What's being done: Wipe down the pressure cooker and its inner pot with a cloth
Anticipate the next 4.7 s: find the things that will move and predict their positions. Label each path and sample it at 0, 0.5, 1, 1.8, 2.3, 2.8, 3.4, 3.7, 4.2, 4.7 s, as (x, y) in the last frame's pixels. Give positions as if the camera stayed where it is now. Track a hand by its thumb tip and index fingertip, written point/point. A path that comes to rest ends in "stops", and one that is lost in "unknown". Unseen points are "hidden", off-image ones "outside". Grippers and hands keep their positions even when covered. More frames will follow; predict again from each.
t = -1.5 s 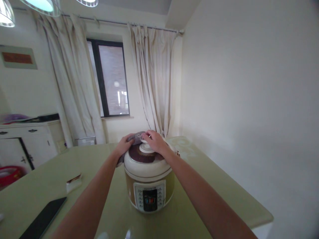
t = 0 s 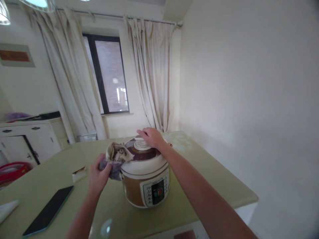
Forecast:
gray-purple patterned cloth: (116, 161) (120, 147) (130, 166) (138, 150) (142, 143) (151, 152) (151, 174) (145, 174) (145, 162) (149, 180)
white and gold pressure cooker: (146, 173) (146, 168) (149, 162) (150, 160) (152, 160) (152, 161) (151, 157) stops
left hand: (113, 161)/(111, 163) (124, 138)/(125, 141) (136, 166)/(132, 165) unknown
right hand: (136, 131)/(143, 139) (135, 133)/(140, 135) (139, 130)/(144, 132) (144, 129)/(143, 130) (143, 128)/(144, 130) (141, 125)/(144, 130) (142, 132)/(143, 130) stops

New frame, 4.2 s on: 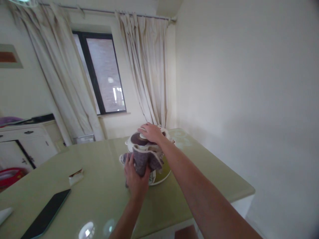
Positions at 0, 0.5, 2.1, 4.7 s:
gray-purple patterned cloth: (142, 161) (146, 178) (143, 172) (158, 146)
left hand: (145, 163)/(132, 153) (153, 179)/(133, 168) (146, 175)/(137, 164) (160, 150)/(160, 141)
right hand: (138, 129)/(140, 129) (138, 129)/(140, 128) (137, 129)/(142, 126) (150, 116)/(145, 122)

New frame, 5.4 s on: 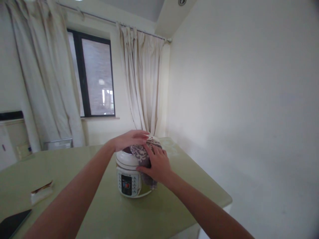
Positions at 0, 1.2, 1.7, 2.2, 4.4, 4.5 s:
gray-purple patterned cloth: (145, 156) (147, 136) (157, 154) hidden (134, 174) (118, 186)
left hand: (147, 142)/(150, 137) (135, 134)/(138, 135) (137, 135)/(138, 136) (137, 138)/(136, 136) (134, 135)/(136, 136) (133, 133)/(137, 137)
right hand: (136, 166)/(143, 143) (139, 133)/(138, 129) (149, 149)/(151, 145) unknown

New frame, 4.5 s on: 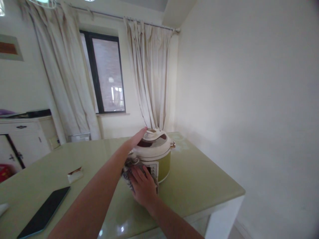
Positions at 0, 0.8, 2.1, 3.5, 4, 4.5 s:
gray-purple patterned cloth: (136, 173) (154, 172) (132, 175) hidden (120, 161) (122, 170)
white and gold pressure cooker: (152, 157) (151, 157) (152, 156) (152, 158) (148, 164) (148, 164)
left hand: (147, 127)/(150, 130) (128, 153)/(127, 145) (132, 161)/(133, 157) unknown
right hand: (129, 188)/(128, 175) (155, 174)/(155, 165) (142, 132)/(147, 129) (143, 130)/(144, 129) (141, 134)/(140, 134) (140, 133)/(142, 132)

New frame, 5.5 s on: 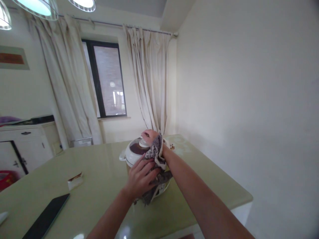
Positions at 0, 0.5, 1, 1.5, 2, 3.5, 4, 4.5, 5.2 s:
gray-purple patterned cloth: (154, 169) (131, 150) (123, 148) (132, 162) (155, 165) hidden hidden hidden (160, 186)
left hand: (156, 174)/(160, 168) (137, 139)/(134, 138) (128, 141)/(125, 141) (133, 160)/(132, 154) (160, 173)/(162, 165) unknown

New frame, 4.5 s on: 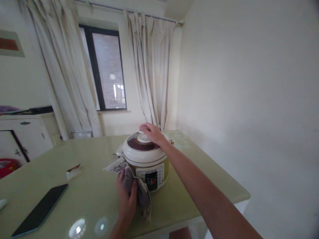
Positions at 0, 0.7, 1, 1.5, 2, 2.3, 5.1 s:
gray-purple patterned cloth: hidden (158, 180) (148, 166) (126, 144) (137, 136) (147, 138) (127, 184)
right hand: (140, 127)/(140, 128) (141, 127)/(139, 129) (141, 125)/(140, 128) (147, 119)/(141, 121) (155, 116)/(148, 119) (159, 115)/(152, 119) (141, 125)/(143, 129)

